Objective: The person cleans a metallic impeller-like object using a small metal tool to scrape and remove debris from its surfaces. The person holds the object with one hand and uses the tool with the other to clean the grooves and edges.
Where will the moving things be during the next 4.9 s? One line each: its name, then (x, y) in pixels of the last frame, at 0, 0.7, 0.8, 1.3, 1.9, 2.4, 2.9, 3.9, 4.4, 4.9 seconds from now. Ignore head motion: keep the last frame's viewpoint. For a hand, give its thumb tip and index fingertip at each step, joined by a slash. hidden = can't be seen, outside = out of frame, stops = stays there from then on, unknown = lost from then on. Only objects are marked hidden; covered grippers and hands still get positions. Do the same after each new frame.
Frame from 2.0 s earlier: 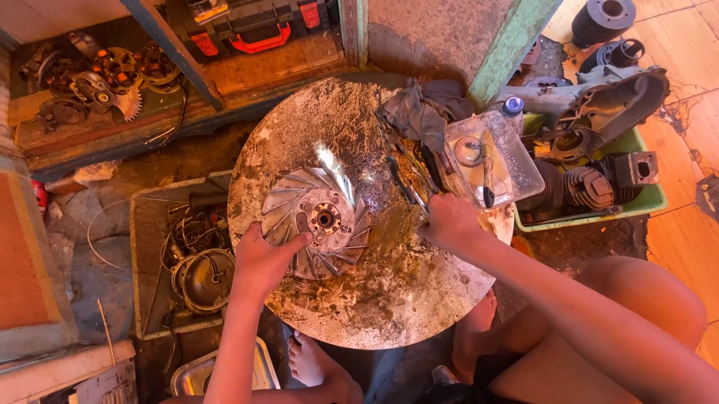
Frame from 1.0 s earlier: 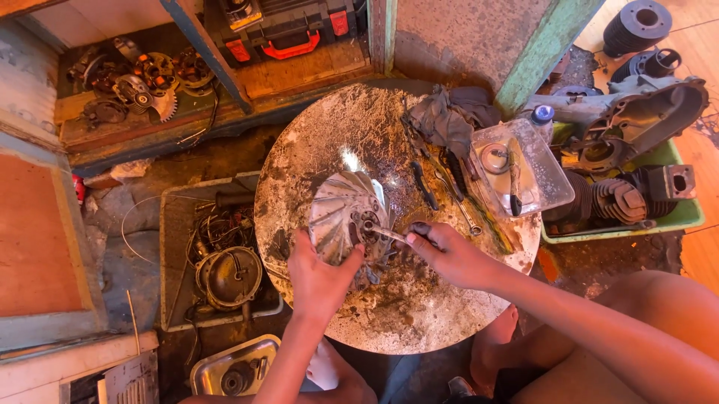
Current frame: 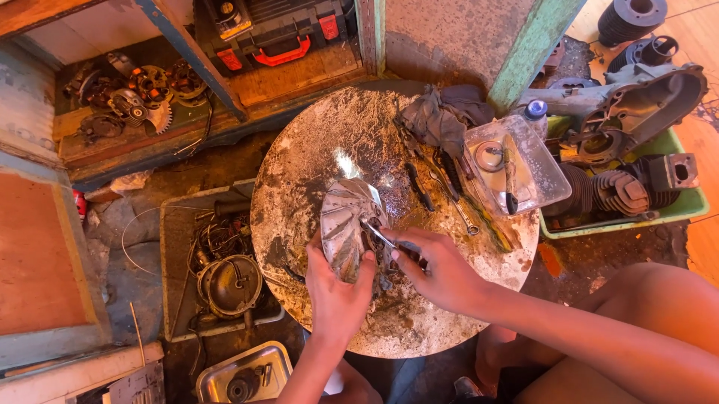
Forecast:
round finned metal impeller: (353, 227) (359, 221) (354, 218) (355, 221) (357, 219) (360, 218) (358, 202) (385, 205) (378, 213) (371, 217)
small metal wrench: (386, 239) (388, 233) (384, 231) (383, 237) (387, 239) (386, 243) (384, 230) (416, 223) (415, 227) (414, 232)
left hand: (370, 253)/(335, 230) (367, 239)/(349, 220) (364, 225)/(318, 226) (359, 226)/(323, 224) (365, 236)/(345, 226) (362, 236)/(350, 231) (355, 229)/(348, 220) (399, 214)/(360, 172) (384, 224)/(355, 181) (375, 222)/(348, 183)
right hand: (393, 255)/(379, 230) (399, 251)/(383, 226) (395, 256)/(382, 261) (390, 259)/(375, 241) (402, 268)/(386, 239) (400, 273)/(385, 237) (398, 258)/(385, 229) (427, 235)/(432, 265) (435, 242)/(423, 231) (431, 238)/(418, 245)

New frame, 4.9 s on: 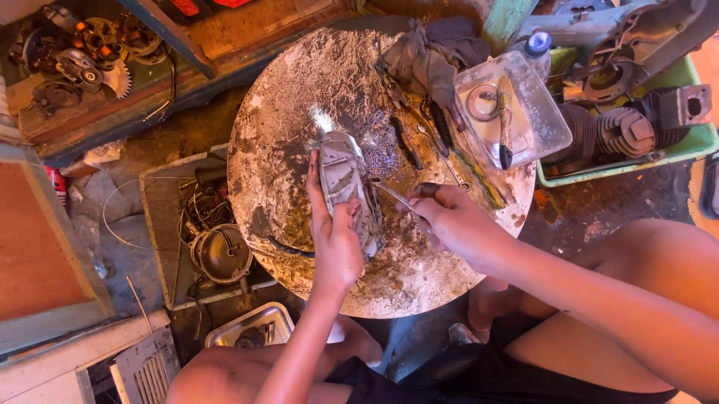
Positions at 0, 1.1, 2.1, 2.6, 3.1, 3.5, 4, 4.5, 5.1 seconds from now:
round finned metal impeller: (347, 189) (344, 186) (360, 184) (358, 189) (356, 189) (364, 185) (365, 188) (364, 187) (346, 191)
small metal wrench: (399, 199) (381, 198) hidden hidden hidden hidden hidden hidden hidden
left hand: (351, 195)/(320, 151) (350, 197)/(315, 152) (369, 201)/(328, 149) (367, 213)/(330, 155) (367, 221)/(334, 163) (372, 212)/(343, 147) (368, 212)/(338, 149) (374, 215)/(336, 154) (356, 228)/(323, 173)
right hand: (416, 205)/(403, 212) (393, 212)/(378, 207) (394, 193)/(384, 195) (395, 208)/(384, 203) (390, 214)/(380, 206) (390, 216)/(387, 204) (395, 220)/(394, 208) (398, 202)/(393, 197) (378, 221)/(369, 216)

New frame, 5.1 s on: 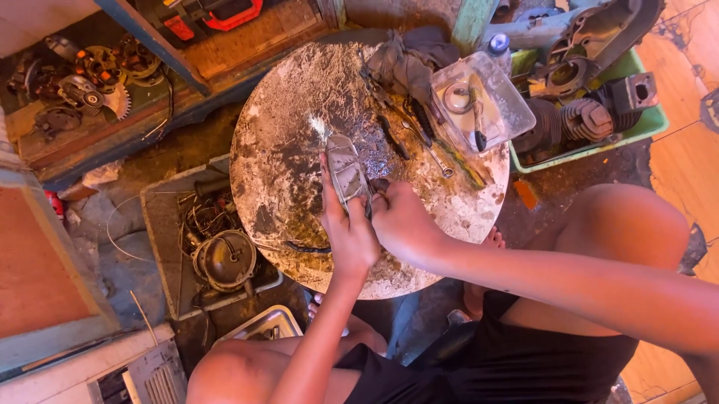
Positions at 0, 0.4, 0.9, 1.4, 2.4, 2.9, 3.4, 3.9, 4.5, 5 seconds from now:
round finned metal impeller: (347, 173) (348, 176) (343, 166) (344, 146) (341, 175) (334, 171) (335, 171) (308, 185) (311, 199) (313, 196)
small metal wrench: hidden hidden (369, 198) (357, 195) (337, 190) (334, 191) (334, 183) (356, 182) (380, 181) (377, 203)
left hand: (358, 203)/(326, 160) (359, 202)/(329, 156) (343, 186)/(330, 141) (334, 182)/(338, 169) (330, 162)/(337, 156) (315, 192)/(332, 156) (321, 176)/(333, 149) (275, 189)/(293, 174) (296, 197)/(255, 197) (297, 212)/(262, 196)
right hand: (377, 201)/(367, 200) (377, 204)/(367, 209) (354, 217)/(361, 203) (313, 215)/(315, 204) (319, 212)/(319, 169) (317, 211)/(312, 176) (316, 204)/(311, 173) (310, 202)/(313, 197) (410, 183)/(399, 183) (402, 196)/(404, 210)

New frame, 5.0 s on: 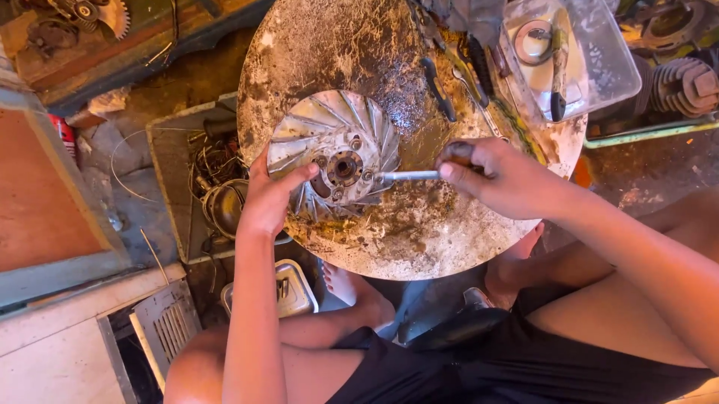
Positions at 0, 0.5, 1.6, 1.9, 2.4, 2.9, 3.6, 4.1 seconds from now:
round finned metal impeller: (334, 155) (340, 158) (361, 160) (368, 161) (373, 167) (369, 168) (366, 170) (363, 174)
small metal wrench: (413, 175) (400, 209) (379, 203) (381, 202) (384, 208) (378, 208) (389, 202) (387, 203)
left hand: (313, 174)/(273, 148) (328, 160)/(295, 133) (352, 188)/(316, 143) (367, 182)/(353, 143) (365, 195)/(362, 166) (364, 194)/(360, 163) (347, 196)/(342, 155) (338, 200)/(328, 161)
right hand: (449, 171)/(446, 188) (421, 206)/(422, 201) (405, 180)/(396, 185) (407, 178)/(401, 186) (405, 176)/(406, 185) (396, 175)/(394, 185) (399, 196)/(414, 181) (399, 193)/(408, 175)

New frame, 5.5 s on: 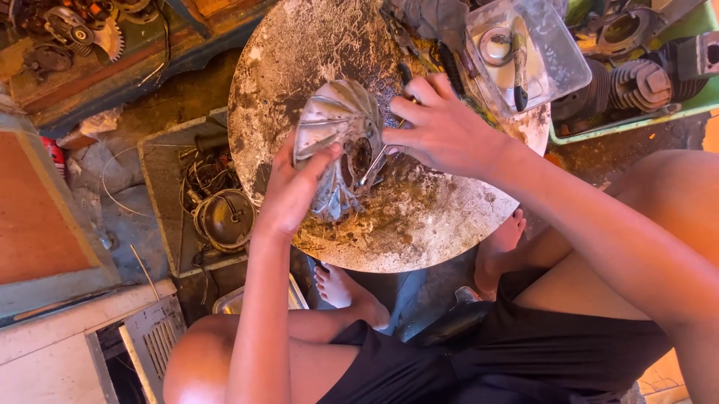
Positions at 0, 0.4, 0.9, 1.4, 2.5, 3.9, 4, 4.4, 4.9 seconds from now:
round finned metal impeller: (340, 144) (362, 133) (366, 133) (341, 139) (330, 148) (374, 135) (373, 134) (363, 135) (355, 134)
small metal wrench: (375, 164) (382, 170) (385, 168) (378, 172) (423, 161) (389, 170) (385, 173) (378, 168) (379, 168)
left hand: (339, 149)/(305, 121) (372, 159)/(360, 123) (369, 159)/(356, 122) (332, 149)/(304, 132) (316, 159)/(278, 166) (372, 156)/(363, 116) (370, 156)/(362, 119) (361, 150)/(358, 118) (339, 156)/(338, 125)
right hand: (403, 143)/(391, 143) (394, 137)/(394, 143) (403, 151)/(410, 144) (390, 173)/(398, 170) (413, 182)/(411, 179) (427, 155)/(419, 159) (420, 159)/(415, 164) (389, 155)/(402, 138) (390, 159)/(408, 140)

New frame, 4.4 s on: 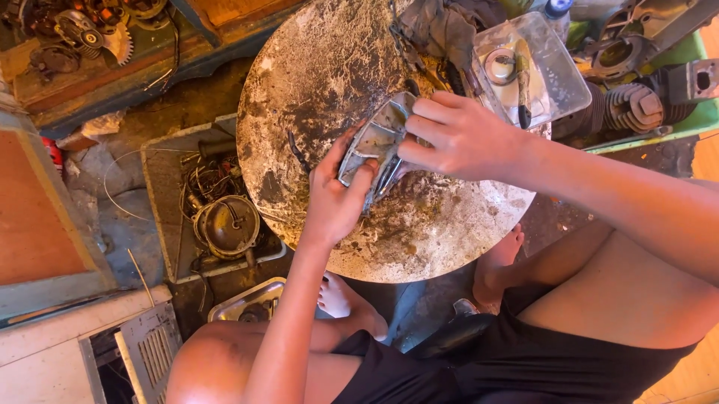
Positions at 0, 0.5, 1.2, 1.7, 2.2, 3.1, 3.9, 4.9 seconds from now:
round finned metal impeller: (377, 146) (369, 145) (374, 146) (370, 145) (350, 144) (339, 156) (346, 143) (373, 144)
small metal wrench: (389, 177) (389, 178) (393, 188) (404, 179) (381, 185) (375, 183) (373, 171) (392, 187)
left hand: (376, 160)/(373, 129) (354, 165)/(352, 135) (350, 163)/(348, 133) (346, 162)/(345, 132) (342, 158)/(344, 128) (340, 149)/(333, 122) (331, 161)/(328, 129) (350, 159)/(351, 128)
right hand: (400, 165)/(413, 149) (400, 170)/(418, 151) (400, 192)/(423, 197) (416, 178)/(438, 161) (372, 168)/(372, 149) (373, 157)/(347, 151) (375, 171)/(376, 146) (391, 188)/(420, 189)

